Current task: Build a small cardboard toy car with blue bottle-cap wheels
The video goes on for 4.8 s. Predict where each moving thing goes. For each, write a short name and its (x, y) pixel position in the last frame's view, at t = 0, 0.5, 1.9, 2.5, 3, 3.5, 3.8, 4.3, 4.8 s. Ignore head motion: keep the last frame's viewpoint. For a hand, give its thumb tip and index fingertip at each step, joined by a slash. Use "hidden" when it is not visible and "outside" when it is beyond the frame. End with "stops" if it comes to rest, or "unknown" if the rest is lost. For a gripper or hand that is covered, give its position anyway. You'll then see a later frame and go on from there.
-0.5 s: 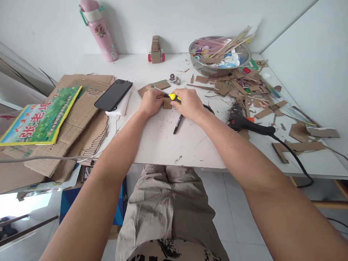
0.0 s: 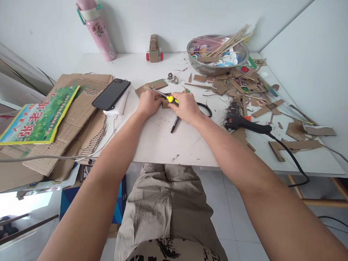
yellow and black screwdriver: (170, 99) (182, 90) (173, 98) (175, 94) (173, 96) (179, 96) (177, 94) (171, 95) (197, 93)
small folded cardboard car body: (165, 102) (171, 95) (157, 87) (161, 82) (160, 82) (161, 85) (161, 83) (159, 83) (162, 85)
left hand: (160, 103)/(162, 100) (172, 97)/(173, 94) (157, 81)/(159, 86) (160, 78)/(163, 80) (158, 80)/(163, 80) (156, 87)/(165, 81) (156, 84)/(165, 79) (156, 82)/(162, 78) (160, 80)/(157, 83)
right hand: (167, 106)/(164, 104) (170, 97)/(170, 96) (169, 102)/(165, 103) (179, 102)/(172, 96) (173, 101)/(168, 99) (174, 101)/(167, 102) (177, 102)/(168, 96) (166, 97)/(162, 101) (198, 100)/(192, 92)

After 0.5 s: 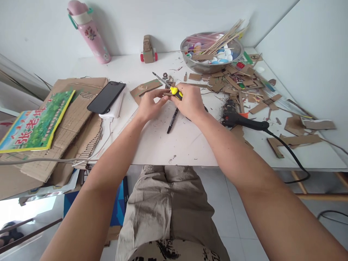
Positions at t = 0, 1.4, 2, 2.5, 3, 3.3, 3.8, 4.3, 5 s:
black-handled scissors: (204, 109) (204, 109) (204, 109) (204, 109) (204, 109) (204, 109) (204, 109) (204, 109) (183, 106)
yellow and black screwdriver: (173, 91) (163, 100) (165, 96) (162, 98) (169, 97) (167, 96) (160, 97) (190, 93) (189, 92)
small folded cardboard car body: (166, 95) (152, 88) (156, 83) (155, 83) (156, 86) (156, 84) (154, 84) (157, 86) (152, 87)
left hand: (167, 98)/(169, 94) (152, 82)/(154, 87) (155, 79)/(158, 80) (153, 81)/(157, 80) (152, 88)/(160, 82) (151, 85)/(159, 80) (151, 83)/(156, 79) (155, 81)/(152, 84) (151, 84)/(148, 87)
right hand: (166, 98)/(166, 96) (165, 102)/(162, 104) (174, 102)/(168, 96) (168, 101)/(163, 100) (169, 101)/(163, 102) (172, 102)/(163, 96) (162, 98)/(157, 102) (194, 99)/(188, 91) (191, 110)/(187, 111)

